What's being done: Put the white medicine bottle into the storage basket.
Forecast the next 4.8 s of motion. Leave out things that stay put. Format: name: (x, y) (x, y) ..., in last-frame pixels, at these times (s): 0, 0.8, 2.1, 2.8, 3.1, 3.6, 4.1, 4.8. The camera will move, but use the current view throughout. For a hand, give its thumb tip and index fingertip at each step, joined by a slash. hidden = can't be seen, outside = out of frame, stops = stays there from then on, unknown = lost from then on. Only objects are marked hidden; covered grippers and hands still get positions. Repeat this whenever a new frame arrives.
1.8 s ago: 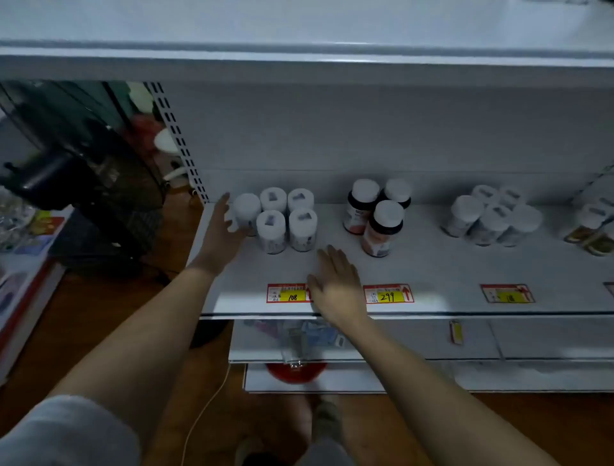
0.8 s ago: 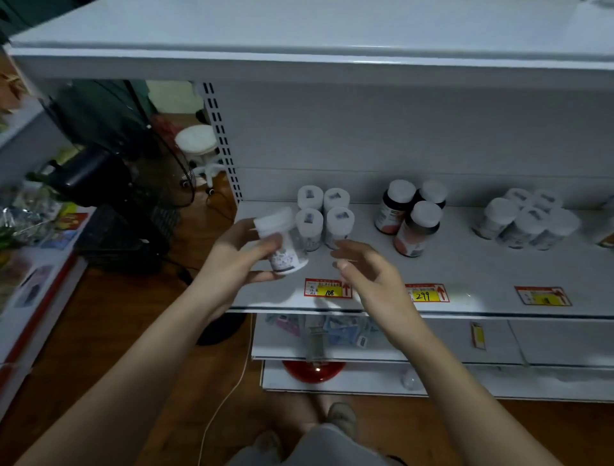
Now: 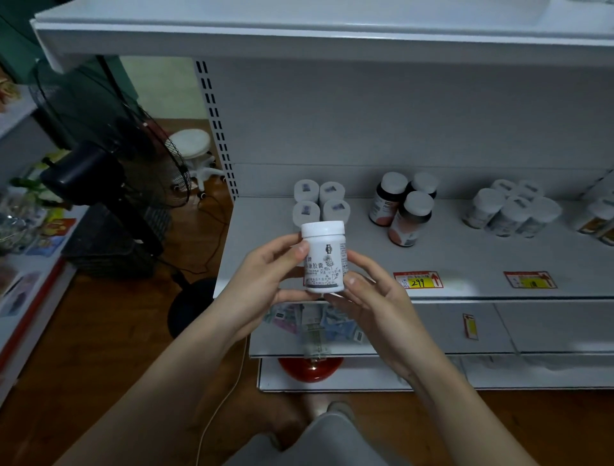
white medicine bottle with plain cap: (324, 257) (330, 253) (321, 277) (322, 286) (322, 271) (319, 250) (320, 252) (329, 235)
left hand: (305, 246)/(316, 238) (321, 254)/(322, 248) (308, 261)/(317, 261) (326, 281)/(323, 263) (321, 289)/(317, 244) (311, 287)/(312, 227) (314, 216)/(317, 240) (333, 235)/(328, 204)
right hand: (343, 276)/(335, 251) (345, 271)/(350, 245) (335, 291)/(345, 257) (334, 297)/(336, 271) (325, 297)/(333, 252) (327, 287)/(334, 235) (337, 217)/(314, 235) (338, 243)/(354, 207)

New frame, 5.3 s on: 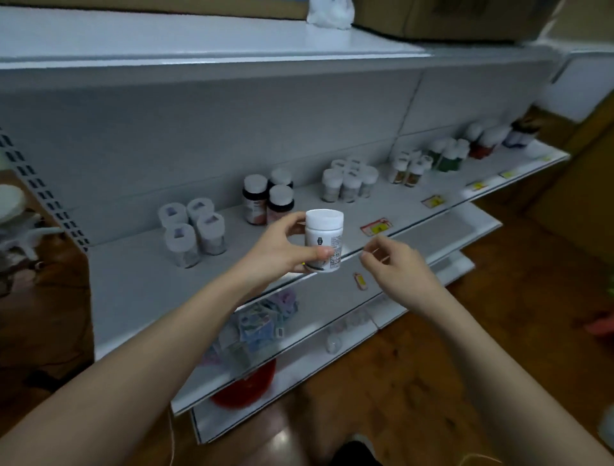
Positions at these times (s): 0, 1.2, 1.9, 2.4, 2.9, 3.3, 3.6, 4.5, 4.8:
white medicine bottle with plain cap: (324, 240) outside outside outside outside outside outside outside outside
left hand: (330, 252)/(323, 221) outside outside outside outside outside outside outside outside
right hand: (360, 251)/(362, 258) outside outside outside outside outside outside outside outside

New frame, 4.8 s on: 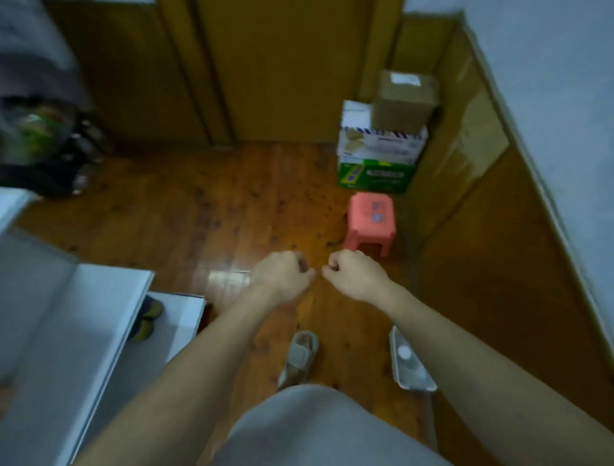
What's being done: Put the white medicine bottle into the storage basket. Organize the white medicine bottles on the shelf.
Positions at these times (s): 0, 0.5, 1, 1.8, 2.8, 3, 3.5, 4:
left hand: (314, 268)/(306, 270) outside unknown
right hand: (323, 268)/(339, 281) outside unknown

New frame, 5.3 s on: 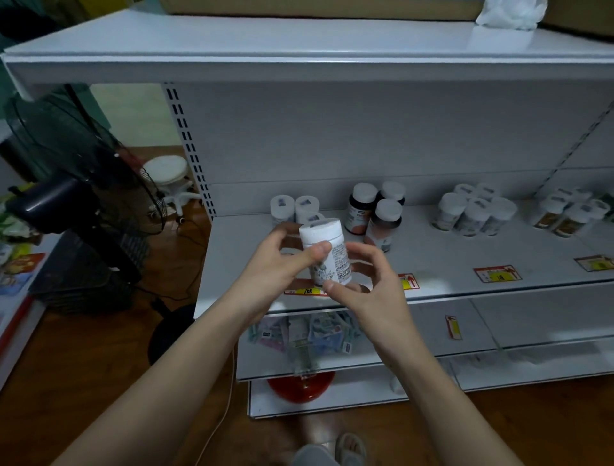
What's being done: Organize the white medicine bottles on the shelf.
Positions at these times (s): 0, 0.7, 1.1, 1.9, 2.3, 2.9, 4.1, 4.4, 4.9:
white medicine bottle with stickered cap: (326, 254) (366, 242) (397, 236) (385, 242) (376, 238) (388, 220) (375, 224) (361, 212) (330, 225)
left hand: (326, 243)/(318, 232) (366, 230)/(358, 223) (381, 221)/(371, 220) (379, 226)/(380, 228) (362, 224)/(361, 226) (370, 264)/(373, 210) (356, 200)/(357, 219) (346, 220)/(331, 184) (323, 253)/(318, 217)
right hand: (325, 285)/(340, 248) (354, 268)/(374, 231) (397, 255)/(397, 229) (367, 269)/(392, 230) (383, 241)/(379, 222) (381, 261)/(384, 215) (373, 203)/(359, 224) (360, 230)/(367, 194) (334, 258)/(337, 219)

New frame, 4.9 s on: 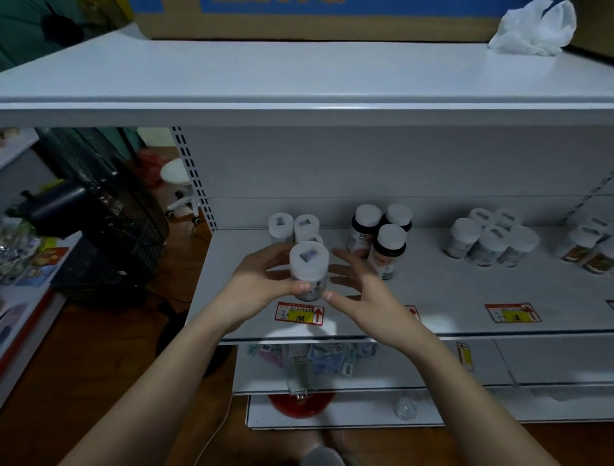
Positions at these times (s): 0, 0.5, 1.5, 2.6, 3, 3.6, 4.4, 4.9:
white medicine bottle with stickered cap: (309, 269) (278, 256) (281, 250) stops
white medicine bottle with stickered cap: (281, 227) (281, 227) (282, 224) (307, 278) (334, 295) (330, 274) stops
left hand: (310, 288)/(307, 248) (286, 267)/(276, 247) (294, 232)/(289, 217) (308, 254)/(308, 247) (333, 292)/(323, 271) (336, 273)/(330, 257) (323, 263)/(312, 245) (330, 267)/(328, 251)
right hand: (323, 293)/(330, 249) (313, 289)/(327, 263) (313, 290)/(328, 264) (330, 286)/(323, 261) (356, 302)/(339, 279) (354, 285)/(351, 266) (357, 285)/(348, 264) (358, 284)/(353, 265)

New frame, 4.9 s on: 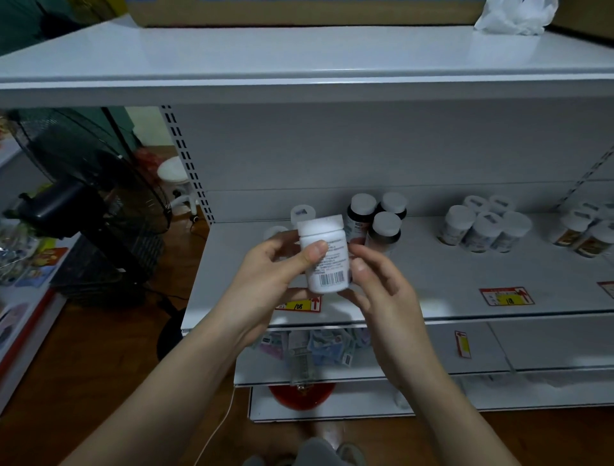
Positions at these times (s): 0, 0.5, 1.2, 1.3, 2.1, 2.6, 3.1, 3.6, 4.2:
white medicine bottle with stickered cap: (324, 255) (326, 263) (336, 264) (339, 262) (335, 248) (337, 252) (333, 240) (327, 237) (265, 193)
left hand: (323, 247)/(322, 234) (327, 252)/(326, 238) (335, 281)/(333, 237) (334, 297)/(335, 237) (320, 249)/(322, 206) (323, 213)/(328, 255) (323, 234)/(323, 200) (319, 253)/(322, 207) (269, 193)/(261, 186)
right hand: (351, 264)/(347, 247) (336, 288)/(345, 252) (342, 299)/(345, 250) (346, 303)/(351, 252) (350, 268)/(359, 208) (369, 213)/(337, 249) (345, 252)/(358, 203) (335, 271)/(338, 221) (319, 274)/(331, 249)

